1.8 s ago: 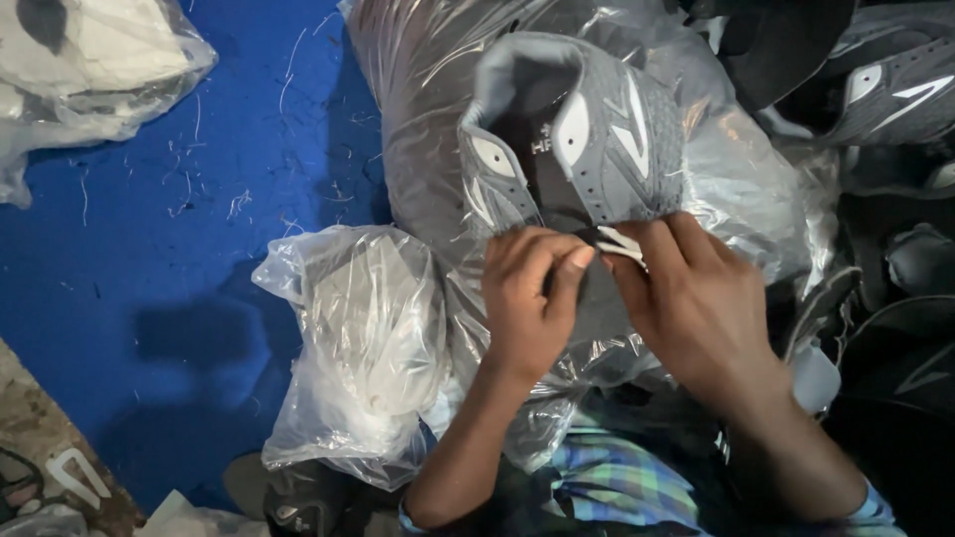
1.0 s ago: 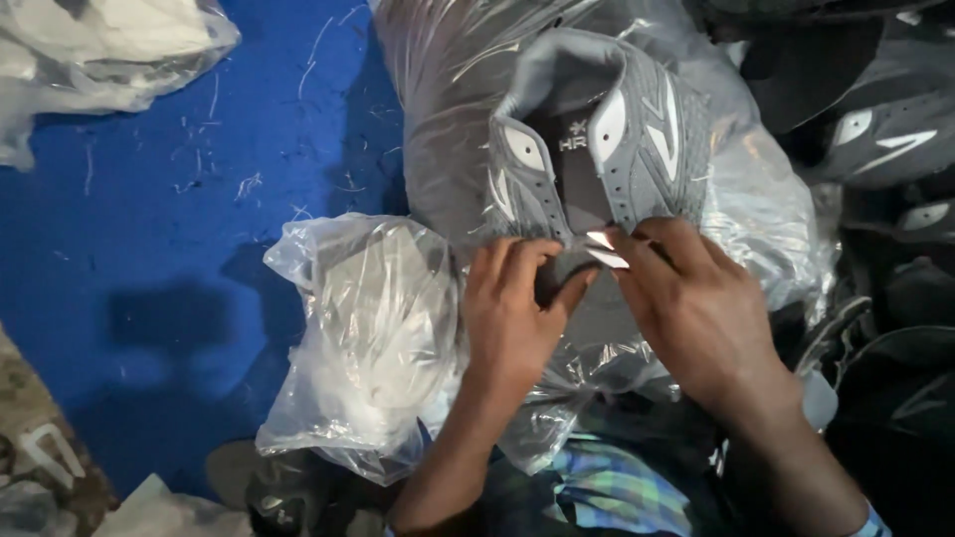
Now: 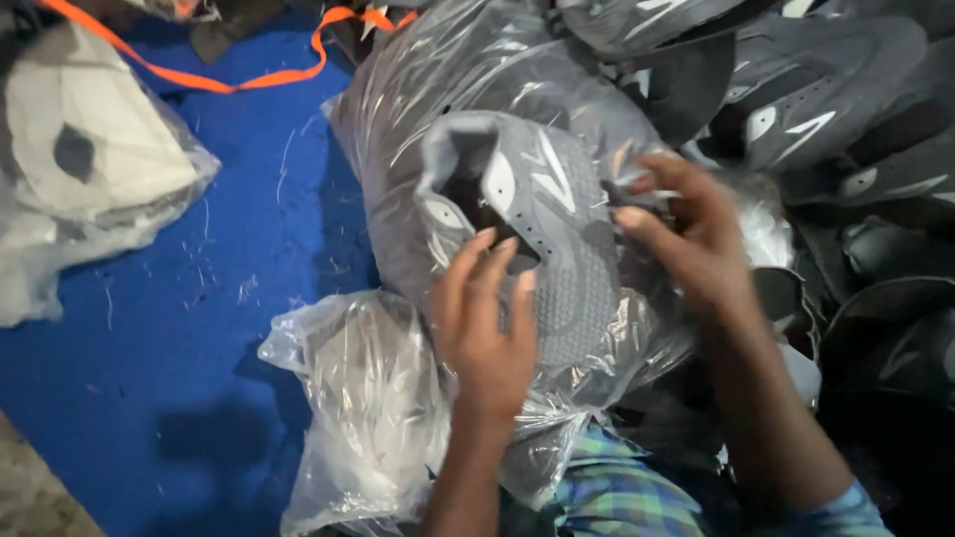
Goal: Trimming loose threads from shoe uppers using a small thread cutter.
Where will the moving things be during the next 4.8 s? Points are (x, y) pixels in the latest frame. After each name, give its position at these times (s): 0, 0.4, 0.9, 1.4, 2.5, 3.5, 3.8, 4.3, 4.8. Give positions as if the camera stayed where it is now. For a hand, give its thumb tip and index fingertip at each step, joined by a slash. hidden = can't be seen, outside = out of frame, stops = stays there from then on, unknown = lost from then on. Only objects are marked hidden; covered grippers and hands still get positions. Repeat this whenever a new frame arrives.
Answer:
small thread cutter: (630, 197) (689, 174) (657, 197) (654, 271) (620, 265) (619, 285) (607, 276) (604, 261) (613, 247)
left hand: (524, 281)/(502, 245) (571, 289)/(528, 251) (574, 287)/(546, 253) (598, 276)/(599, 263) (570, 265)/(555, 264) (575, 273)/(571, 263) (574, 277)/(570, 271) (547, 283)/(545, 278) (449, 266)/(414, 260)
right hand: (625, 221)/(638, 178) (655, 178)/(648, 185) (626, 199)/(631, 201) (622, 276)/(631, 250) (617, 285)/(622, 243) (605, 304)/(611, 240) (604, 297)/(609, 242) (605, 277)/(610, 251) (607, 260)/(616, 230)

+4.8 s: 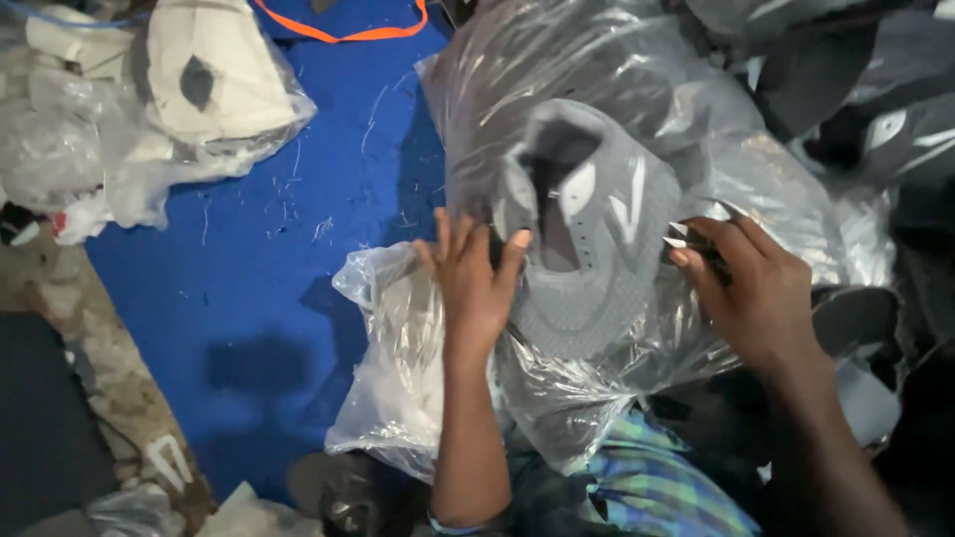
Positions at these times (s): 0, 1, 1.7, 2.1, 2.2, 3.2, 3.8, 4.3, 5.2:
grey shoe upper with white logo: (589, 224) (670, 217) (664, 201) (654, 189) (654, 192) (648, 217) (660, 203) (662, 224) (590, 247)
small thread cutter: (689, 242) hidden (669, 255) (587, 286) (585, 284) (691, 267) (604, 273) (693, 293) (781, 280)
left hand: (517, 236)/(482, 226) (591, 269)/(593, 274) (598, 297)/(594, 301) (573, 308)/(567, 301) (574, 312)/(570, 303) (567, 273)/(558, 272) (586, 287)/(581, 283) (585, 285)/(564, 287) (520, 265)/(522, 243)
right hand: (680, 253)/(696, 224) (755, 204)/(852, 143) (651, 277)/(651, 226) (621, 312)/(601, 279) (625, 309)/(600, 278) (655, 289)/(671, 229) (617, 290)/(617, 267) (653, 307)/(676, 264) (747, 276)/(755, 256)

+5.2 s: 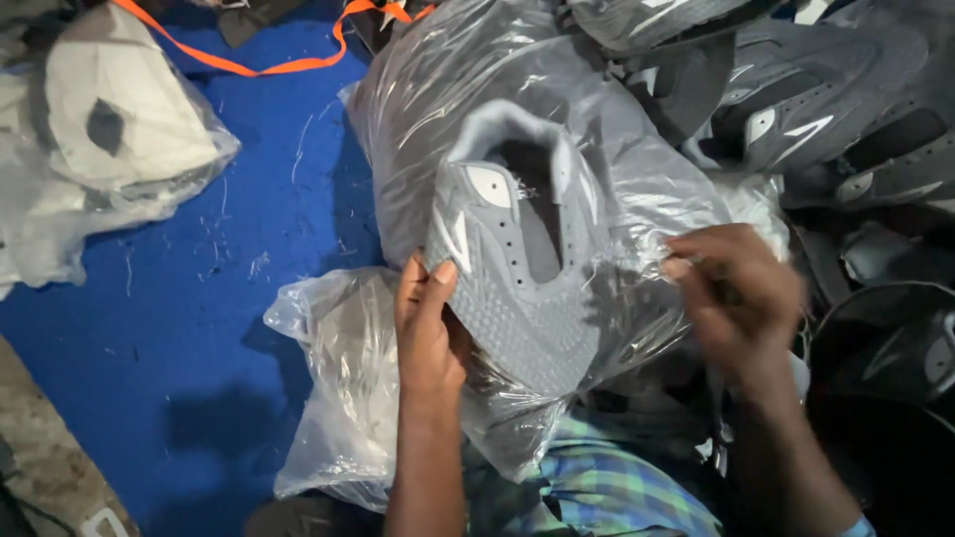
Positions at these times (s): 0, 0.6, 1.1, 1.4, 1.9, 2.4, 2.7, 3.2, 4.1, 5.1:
grey shoe upper with white logo: (522, 246) (452, 214) (574, 211) (555, 244) (558, 238) (554, 236) (551, 212) (564, 200) (580, 209) (584, 228)
small thread cutter: (701, 268) (688, 265) (678, 262) (661, 282) (658, 284) (661, 273) (659, 268) (637, 262) (590, 266) (712, 221)
left hand: (451, 270)/(453, 246) (551, 298)/(538, 279) (451, 256)/(422, 227) (521, 263)/(473, 217) (519, 269)/(477, 222) (516, 267)/(476, 223) (549, 273)/(526, 239) (575, 269)/(573, 258) (559, 271)/(559, 265) (437, 270)/(411, 272)
right hand: (671, 266)/(677, 247) (587, 352)/(597, 254) (638, 276)/(636, 235) (635, 294)/(633, 260) (639, 298)/(648, 269) (637, 287)/(639, 242) (632, 278)/(644, 240) (636, 275)/(647, 228) (601, 289)/(603, 260) (674, 235)/(702, 184)

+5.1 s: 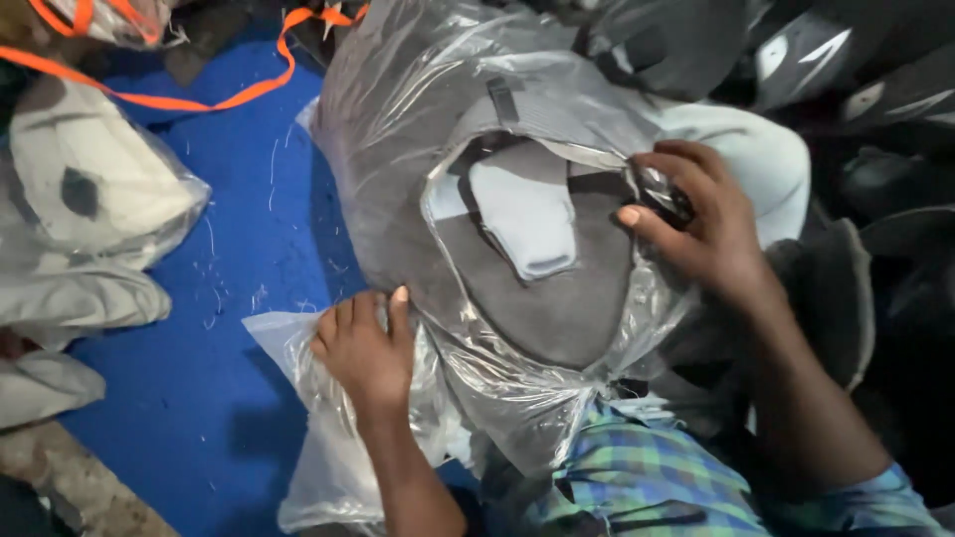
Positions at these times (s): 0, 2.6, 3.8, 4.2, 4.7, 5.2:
grey shoe upper with white logo: (533, 224) (489, 231) (545, 227) (501, 223) (411, 247) (390, 238)
small thread cutter: (661, 191) (616, 200) (634, 206) (595, 201) (541, 203) (522, 215)
right hand: (624, 214)/(644, 154) (618, 208)/(601, 175) (619, 207)/(622, 191) (594, 208)/(591, 190) (531, 222)/(530, 200) (506, 236)/(488, 197)

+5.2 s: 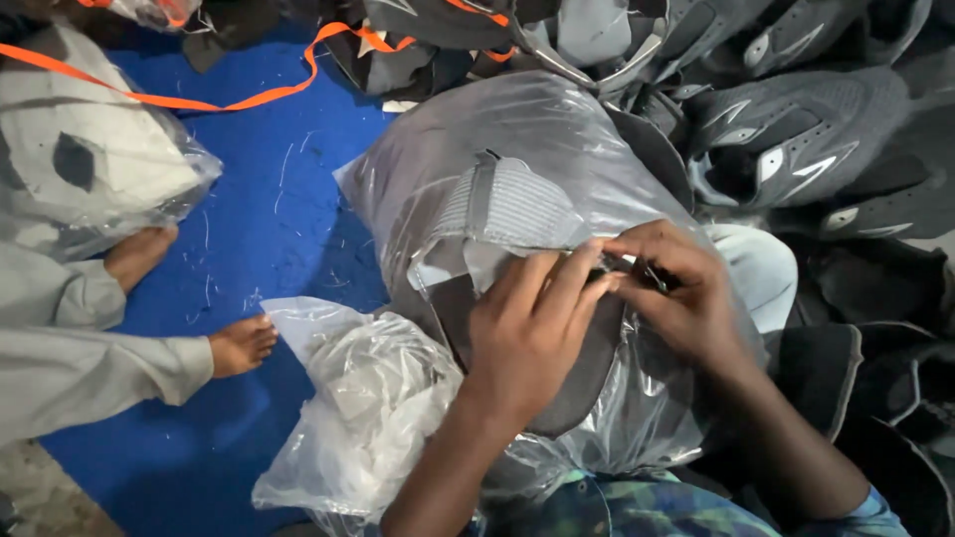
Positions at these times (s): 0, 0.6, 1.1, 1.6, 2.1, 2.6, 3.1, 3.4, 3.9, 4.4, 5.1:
grey shoe upper with white logo: (515, 268) (524, 271) (534, 269) (522, 273) (517, 271) (542, 256) (607, 271) (595, 307) (605, 293) (591, 282) (603, 271)
small thread cutter: (639, 268) (642, 249) (647, 266) (649, 271) (619, 272) (635, 278) (741, 265) (713, 270) hidden hidden hidden
left hand: (600, 290)/(591, 249) (553, 261)/(552, 256) (581, 276)/(559, 248) (571, 268)/(567, 259) (578, 277)/(576, 269) (558, 286)/(553, 286) (492, 329)/(398, 322) (544, 293)/(483, 242) (555, 318)/(503, 241) (489, 291)/(495, 222) (574, 341)/(583, 287)
right hand: (615, 285)/(609, 246) (634, 267)/(618, 213) (610, 280)/(605, 220) (615, 291)/(604, 230) (600, 279)/(604, 253) (603, 281)/(621, 222) (692, 258)/(707, 231) (673, 269)/(690, 244) (722, 273)/(726, 264) (708, 284)/(710, 266) (714, 248)/(712, 248)

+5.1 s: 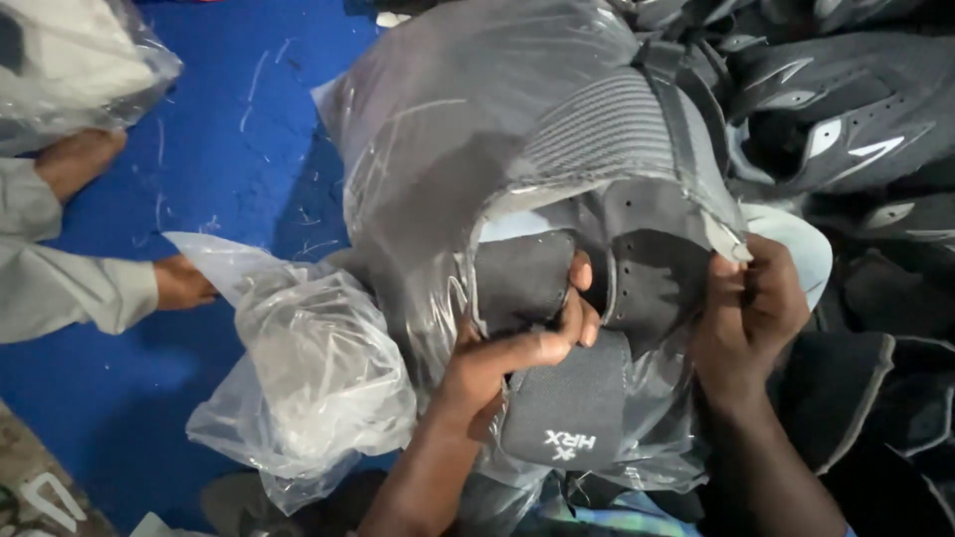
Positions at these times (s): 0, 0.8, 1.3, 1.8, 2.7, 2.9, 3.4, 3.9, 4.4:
grey shoe upper with white logo: (604, 261) (593, 236) (645, 298) (617, 287) hidden hidden hidden hidden hidden
small thread cutter: hidden hidden hidden hidden hidden (772, 208) (678, 285) hidden hidden
grey shoe upper with pale tongue: hidden hidden hidden hidden hidden hidden outside (713, 213) (629, 148)
left hand: (555, 343)/(578, 278) (575, 331)/(551, 204) (586, 370)/(605, 258) (533, 289)/(531, 226) (840, 416)/(871, 364) (782, 322)/(783, 291) (728, 266)/(731, 243) (567, 241)/(575, 141) (538, 224)/(524, 170)
right hand: (735, 255)/(732, 255) (731, 254)/(768, 218) (738, 251)/(787, 223) (745, 241)/(754, 221) (750, 214)/(741, 192) (742, 190)/(762, 168) outside (723, 366)/(734, 341) (805, 299)/(839, 237)

